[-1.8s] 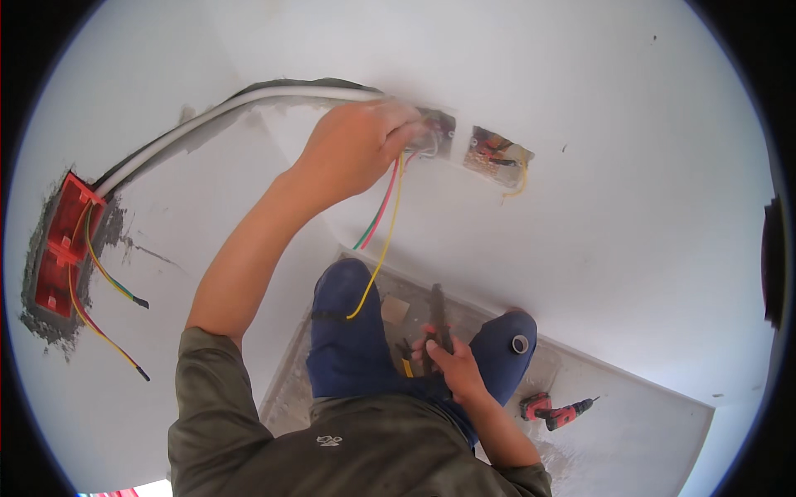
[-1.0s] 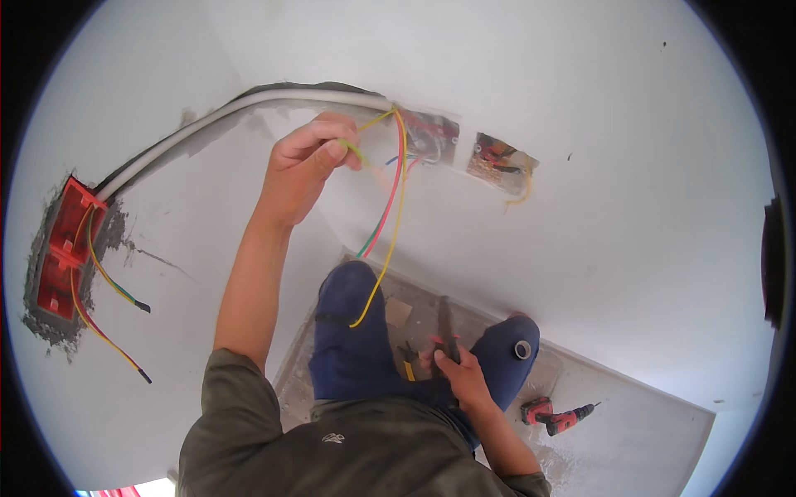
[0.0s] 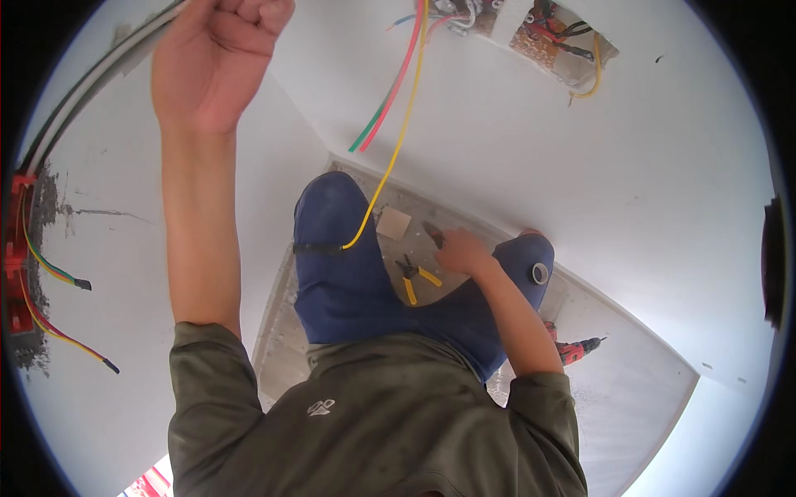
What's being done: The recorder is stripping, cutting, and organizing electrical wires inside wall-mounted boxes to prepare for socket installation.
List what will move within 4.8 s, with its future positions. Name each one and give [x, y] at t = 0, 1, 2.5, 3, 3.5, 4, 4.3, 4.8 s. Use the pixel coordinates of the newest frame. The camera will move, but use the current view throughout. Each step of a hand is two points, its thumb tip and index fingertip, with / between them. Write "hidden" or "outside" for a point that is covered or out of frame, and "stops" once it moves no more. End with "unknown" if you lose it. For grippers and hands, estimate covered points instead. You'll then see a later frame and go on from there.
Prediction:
black-handled pliers with red collar: [438, 237] [440, 256] stops
yellow wire with stripped copper end: outside [324, 4] stops
long yellow wire: [405, 124] [413, 120] [335, 57] [415, 46] outside outside outside outside
left hand: outside [408, 196]/[425, 179] [402, 172]/[430, 152] [412, 76]/[438, 55] [413, 9]/outside outside outside outside
right hand: [439, 251]/[442, 236] [413, 217]/[408, 215] [502, 159]/[484, 173] [546, 102]/[486, 97] [492, 116]/[452, 110] [489, 109]/[516, 59] [502, 116]/[534, 49] [496, 105]/[525, 55]

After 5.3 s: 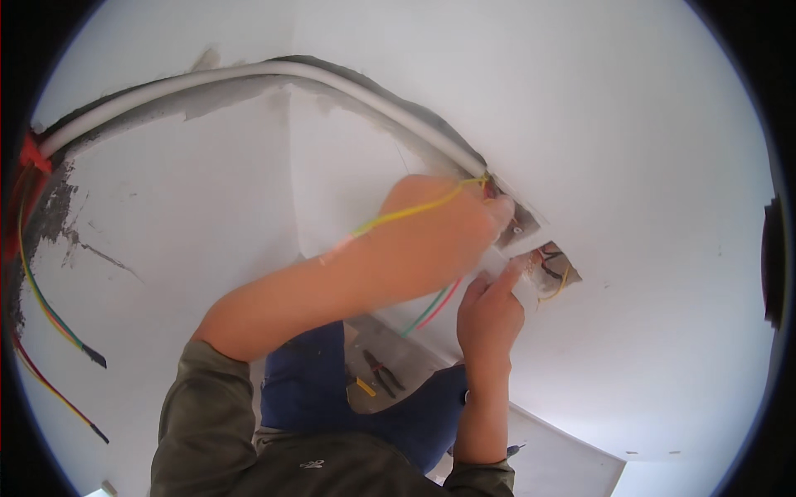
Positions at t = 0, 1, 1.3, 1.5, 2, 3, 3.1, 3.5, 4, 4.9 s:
long yellow wire: hidden hidden hidden hidden [450, 203] [486, 206] [490, 205] [489, 202] [457, 210] hidden
left hand: [472, 224]/[491, 204] [471, 239]/[492, 211] [470, 237]/[492, 208] [470, 241]/[494, 212] [465, 242]/[488, 220] [477, 209]/[479, 205] [482, 209]/[484, 207] [481, 200]/[483, 198] [485, 207]/[481, 195] [489, 216]/[495, 199]
right hand: [481, 280]/[516, 257] [477, 283]/[514, 257] [475, 284]/[512, 256] [473, 281]/[512, 254] [462, 282]/[509, 241] [463, 291]/[512, 242] [461, 289]/[510, 241] [463, 287]/[513, 241] [463, 283]/[514, 237] [480, 284]/[518, 238]

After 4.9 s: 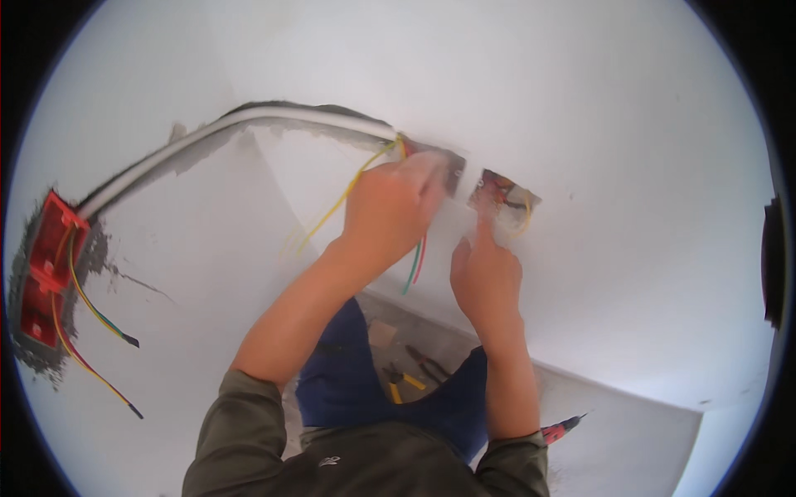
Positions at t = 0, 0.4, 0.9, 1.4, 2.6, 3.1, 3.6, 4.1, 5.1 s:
long yellow wire: hidden hidden hidden [421, 217] [448, 255] [424, 212] [447, 163] hidden hidden
left hand: [437, 174]/[439, 158] [446, 177]/[449, 165] [436, 188]/[443, 161] [397, 217]/[410, 201] [404, 258]/[436, 247] [398, 223]/[422, 207] [413, 188]/[424, 158] [420, 196]/[430, 158] [431, 203]/[443, 160]
right hand: [468, 246]/[490, 189] [482, 250]/[508, 195] [486, 251]/[513, 207] [478, 249]/[507, 203] [482, 263]/[495, 268] [475, 238]/[486, 231] [478, 242]/[501, 197] [487, 243]/[504, 203] [478, 246]/[495, 199]

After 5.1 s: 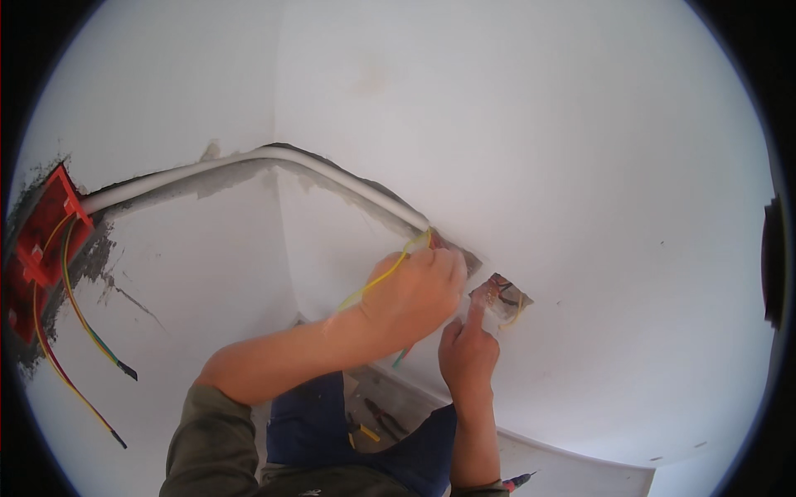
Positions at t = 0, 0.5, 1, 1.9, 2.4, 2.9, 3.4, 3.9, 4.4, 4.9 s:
left hand: [433, 287]/[451, 251] [434, 283]/[450, 250] [431, 282]/[446, 250] [438, 290]/[453, 253] [434, 292]/[452, 258] [430, 271]/[443, 258] [425, 266]/[448, 253] [422, 260]/[447, 246] [429, 259]/[447, 252] [438, 251]/[439, 244]
right hand: [459, 323]/[481, 285] [454, 322]/[481, 282] [460, 321]/[483, 283] [463, 322]/[481, 286] [459, 323]/[479, 284] [458, 323]/[480, 283] [451, 323]/[483, 279] [440, 321]/[476, 274] [436, 322]/[476, 278] [437, 327]/[474, 278]

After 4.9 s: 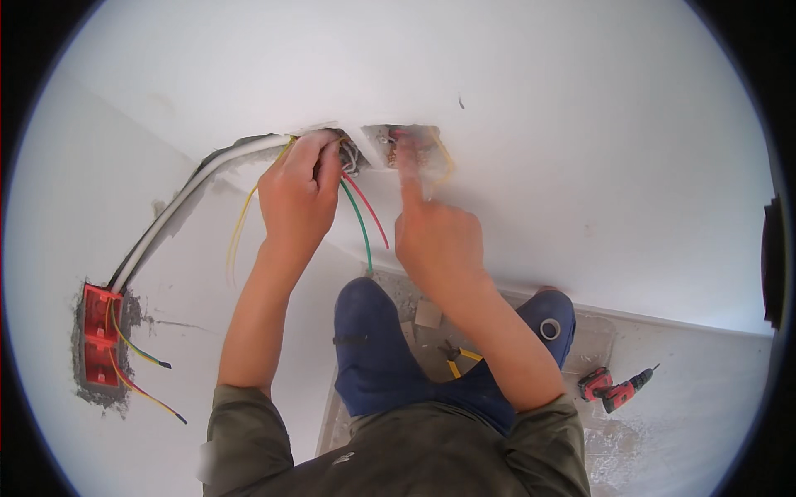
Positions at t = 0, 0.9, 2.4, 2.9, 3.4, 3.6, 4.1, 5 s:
black-handled pliers with red collar: [468, 331] [468, 331] [468, 331] [468, 331] [468, 331] [479, 327] [475, 325] [454, 314]
left hand: [334, 147]/[333, 140] [335, 148]/[335, 138] [340, 132]/[339, 120] [348, 150]/[349, 136] [330, 140]/[335, 128] [335, 136]/[341, 127] [319, 131]/[320, 121] [342, 148]/[348, 130]
right hand: [416, 219]/[416, 145] [431, 243]/[436, 185] [486, 303]/[489, 301] [453, 293]/[454, 282] [492, 328]/[497, 326] [484, 345]/[486, 344] [484, 337]/[489, 332] [467, 323]/[475, 333]

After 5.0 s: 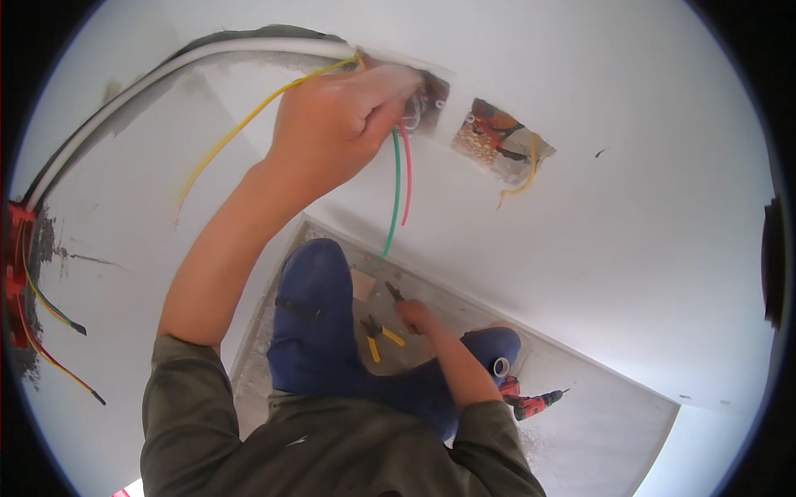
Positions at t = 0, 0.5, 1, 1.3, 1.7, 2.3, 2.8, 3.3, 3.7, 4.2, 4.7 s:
black-handled pliers with red collar: [400, 299] [446, 323] [454, 278] [458, 239] [474, 222] [491, 239] [467, 257] [432, 314] [414, 309] [423, 321] [423, 321]
left hand: [398, 95]/[415, 79] [403, 93]/[416, 78] [403, 92]/[415, 78] [405, 94]/[420, 81] [406, 95]/[419, 84] [396, 91]/[409, 79] [404, 93]/[413, 80] [420, 82]/[419, 67] [412, 75]/[409, 75] [396, 91]/[402, 75] [415, 94]/[417, 81]
right hand: [398, 306]/[402, 317] [443, 328]/[416, 298] [453, 272]/[427, 232] [468, 254]/[423, 221] [503, 242]/[438, 221] [492, 238]/[443, 224] [464, 273]/[434, 246] [435, 332]/[441, 323] [418, 319]/[421, 308] [383, 287]/[384, 284] [453, 169]/[490, 132]

